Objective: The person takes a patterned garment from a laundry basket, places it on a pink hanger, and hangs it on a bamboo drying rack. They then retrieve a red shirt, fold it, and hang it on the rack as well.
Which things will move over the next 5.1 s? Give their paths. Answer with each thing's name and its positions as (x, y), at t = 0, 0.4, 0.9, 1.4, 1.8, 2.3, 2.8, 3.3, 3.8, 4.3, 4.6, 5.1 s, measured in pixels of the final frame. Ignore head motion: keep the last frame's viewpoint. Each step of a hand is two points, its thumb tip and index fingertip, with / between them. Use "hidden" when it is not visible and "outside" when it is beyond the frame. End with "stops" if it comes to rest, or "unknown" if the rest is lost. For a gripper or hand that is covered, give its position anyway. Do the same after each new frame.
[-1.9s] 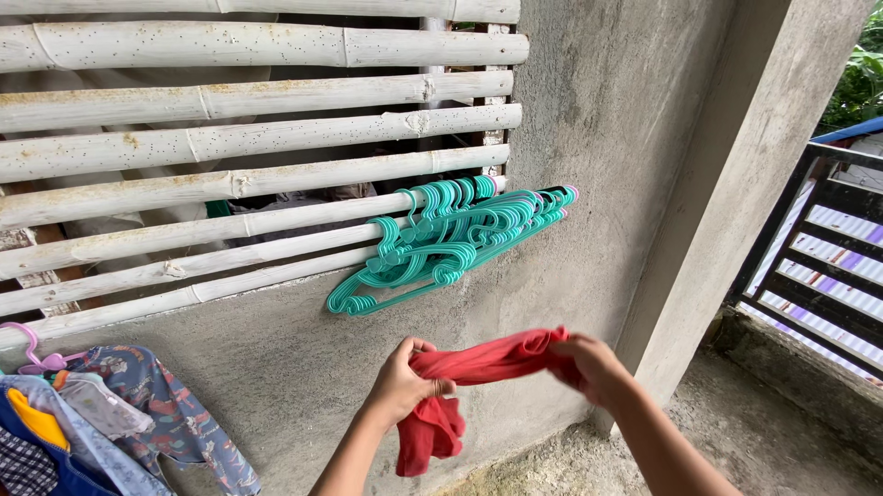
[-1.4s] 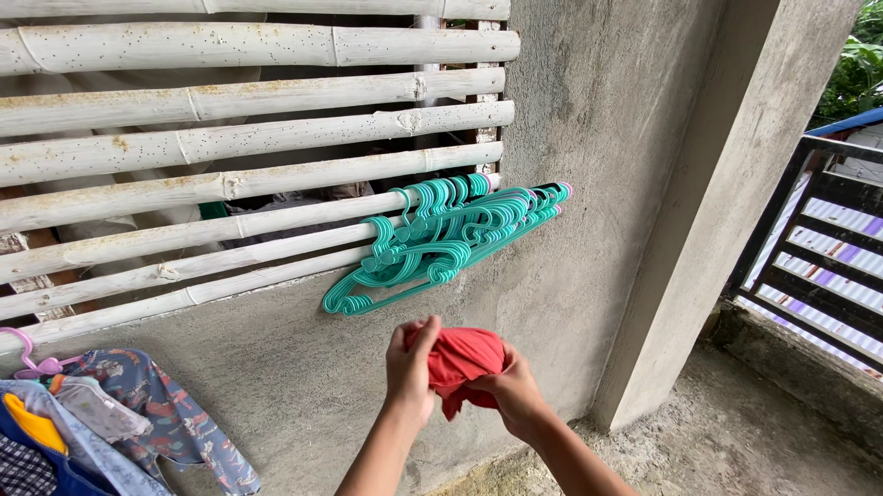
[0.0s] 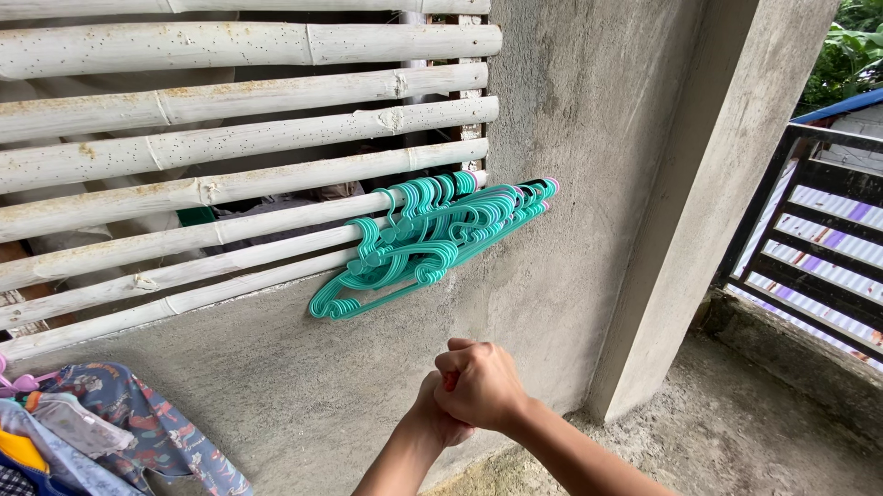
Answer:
red shirt: (450, 380) (464, 370) (471, 361) (443, 378) (458, 387) (465, 370) (459, 386) (463, 377) (466, 412) (481, 446) (477, 422) (473, 382)
left hand: (466, 371)/(475, 377) (441, 346)/(458, 351) (453, 323)/(448, 307) (461, 350)/(468, 361) (460, 359)/(477, 369) (462, 350)/(446, 335) (451, 346)/(441, 339) (433, 351)/(437, 349) (497, 379)/(495, 393) (506, 393)/(513, 399) (499, 393)/(504, 398) (447, 357)/(450, 359)
right hand: (449, 384)/(461, 387) (460, 351)/(471, 343) (498, 320)/(482, 326) (442, 370)/(452, 374) (446, 380)/(460, 366) (490, 335)/(478, 345) (479, 325)/(449, 345) (470, 328)/(487, 352) (468, 409)/(478, 416) (486, 438)/(497, 444) (475, 419)/(486, 418) (456, 376)/(471, 361)

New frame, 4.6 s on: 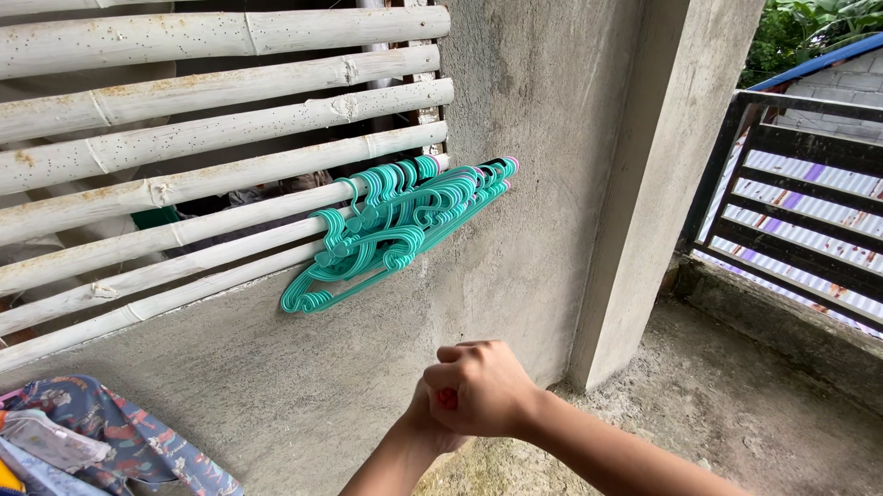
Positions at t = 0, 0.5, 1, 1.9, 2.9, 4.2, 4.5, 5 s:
red shirt: (447, 400) (440, 361) (441, 410) (450, 373) (417, 432) (432, 425) (463, 374) (385, 425)
left hand: (470, 370)/(474, 374) (415, 340)/(418, 341) (447, 351)/(465, 362) (425, 387)/(424, 390) (424, 376)/(413, 381) (412, 426)/(414, 382) (462, 425)/(459, 412) (463, 414)/(426, 382)
right hand: (442, 396)/(452, 394) (420, 356)/(435, 341) (423, 402)/(427, 397) (481, 321)/(482, 338) (437, 426)/(431, 409) (412, 372)/(415, 369) (462, 293)/(458, 306) (492, 451)/(497, 392)

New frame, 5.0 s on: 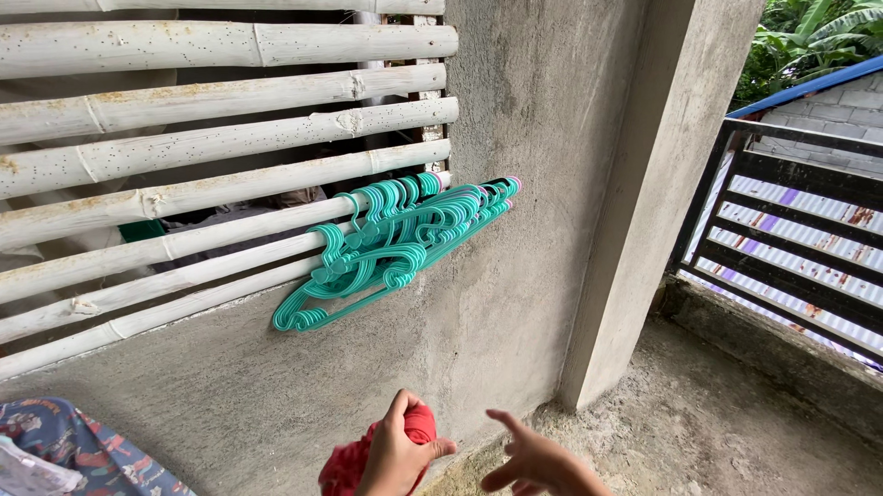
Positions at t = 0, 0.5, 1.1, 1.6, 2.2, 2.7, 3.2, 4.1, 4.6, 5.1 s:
red shirt: (379, 452) (445, 408) (456, 409) (430, 416) (434, 409) (437, 403) (428, 401) (499, 433) (517, 420) hidden
left hand: (461, 441)/(423, 406) (411, 381)/(413, 388) (476, 410)/(459, 392) (427, 386)/(432, 396) (432, 406)/(452, 404) (463, 409)/(439, 385) (399, 360)/(408, 358) (498, 450)/(520, 429) (501, 425)/(512, 401) (486, 434)/(490, 386)
right hand: (489, 481)/(493, 417) (448, 426)/(458, 390) (498, 359)/(437, 377) (430, 409)/(442, 417) (399, 455)/(411, 469) (463, 365)/(459, 364) (438, 381)/(449, 375) (415, 478)/(417, 472) (408, 486)/(408, 479) (407, 492)/(407, 485)

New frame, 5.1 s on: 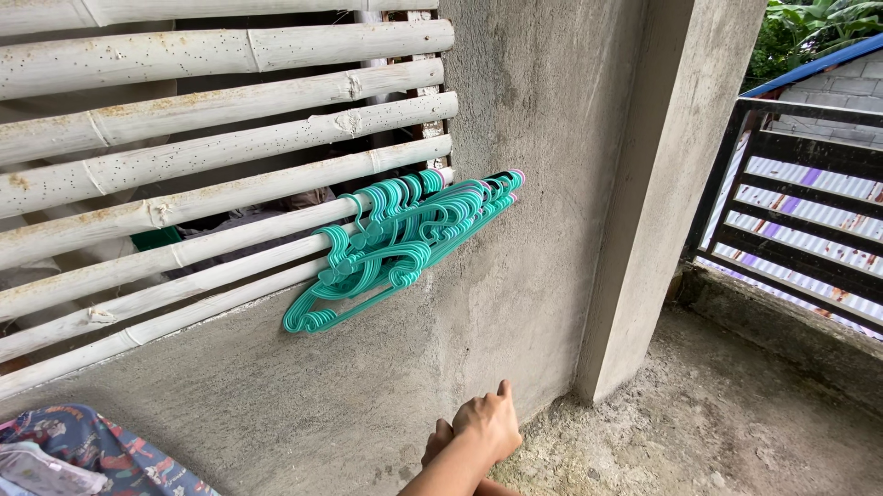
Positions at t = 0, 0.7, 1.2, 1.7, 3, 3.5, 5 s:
red shirt: hidden hidden (477, 439) (451, 407) (487, 409) (479, 423) (466, 416)
left hand: (495, 426)/(497, 378) (493, 431)/(492, 385) (487, 401)/(481, 411) (450, 352)/(441, 370) (467, 387)/(469, 388) (457, 387)/(444, 389) (452, 412)/(450, 368)
right hand: (418, 484)/(418, 478) (416, 487)/(414, 479) outside/(434, 490) (470, 407)/(489, 385) (480, 376)/(481, 366) (499, 374)/(498, 366) (502, 406)/(506, 403)

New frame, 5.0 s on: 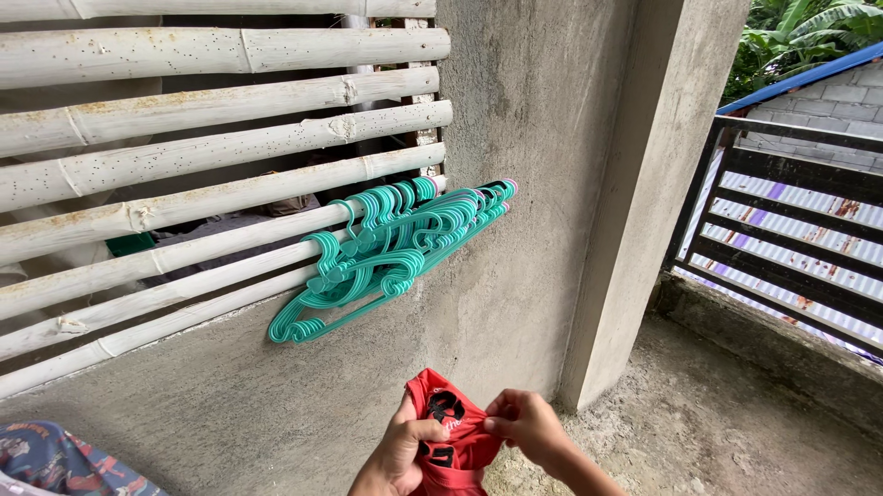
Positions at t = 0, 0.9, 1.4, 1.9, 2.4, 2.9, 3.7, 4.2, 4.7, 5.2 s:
red shirt: (451, 434) (475, 449) (460, 440) (441, 449) (453, 451) (473, 456) (451, 467) (474, 458) (480, 467) (489, 468)
left hand: (437, 430)/(435, 384) (455, 434)/(449, 422) (400, 409)/(410, 418) (412, 403)/(433, 410) (425, 415)/(414, 416) (432, 433)/(431, 437) (456, 419)/(446, 419) (425, 471)/(409, 476) (449, 426)/(452, 425) (474, 486)/(450, 472)
right hand: (488, 422)/(491, 419) (480, 383)/(474, 394) (535, 387)/(529, 396) (464, 441)/(462, 439) (486, 413)/(483, 419) (512, 417)/(510, 425) (461, 464)/(459, 446) (494, 406)/(487, 388) (497, 469)/(501, 423) (486, 417)/(488, 419)

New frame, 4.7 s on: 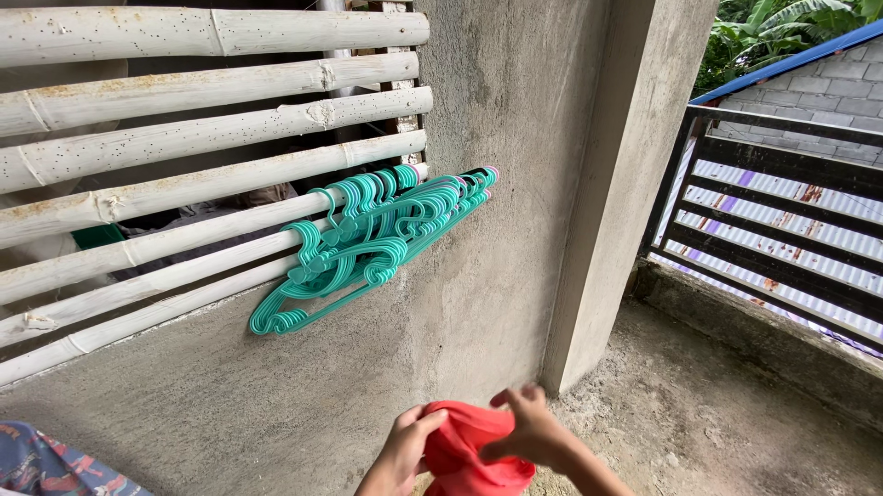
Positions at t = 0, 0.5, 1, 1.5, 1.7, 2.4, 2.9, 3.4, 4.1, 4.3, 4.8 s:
red shirt: (472, 452) (480, 453) (457, 433) (487, 447) (458, 457) (440, 453) (451, 447) (491, 442) (474, 450) (459, 448) (462, 432)
left hand: (440, 413)/(443, 412) (466, 470)/(441, 458) (461, 449)/(455, 432) (401, 408)/(420, 410) (426, 414)/(428, 407) (410, 409)/(423, 397) (432, 406)/(430, 392) outside/(437, 487) (453, 409)/(467, 436) (455, 401)/(465, 398) (450, 399)/(472, 391)
right hand: (488, 453)/(491, 408) (477, 403)/(478, 405) (482, 380)/(483, 381) (548, 397)/(554, 398) (531, 421)/(551, 407) (459, 447)/(471, 448) (467, 408)/(463, 426) (492, 353)/(481, 361) (537, 386)/(537, 394) (502, 415)/(496, 437) (480, 421)/(467, 422)

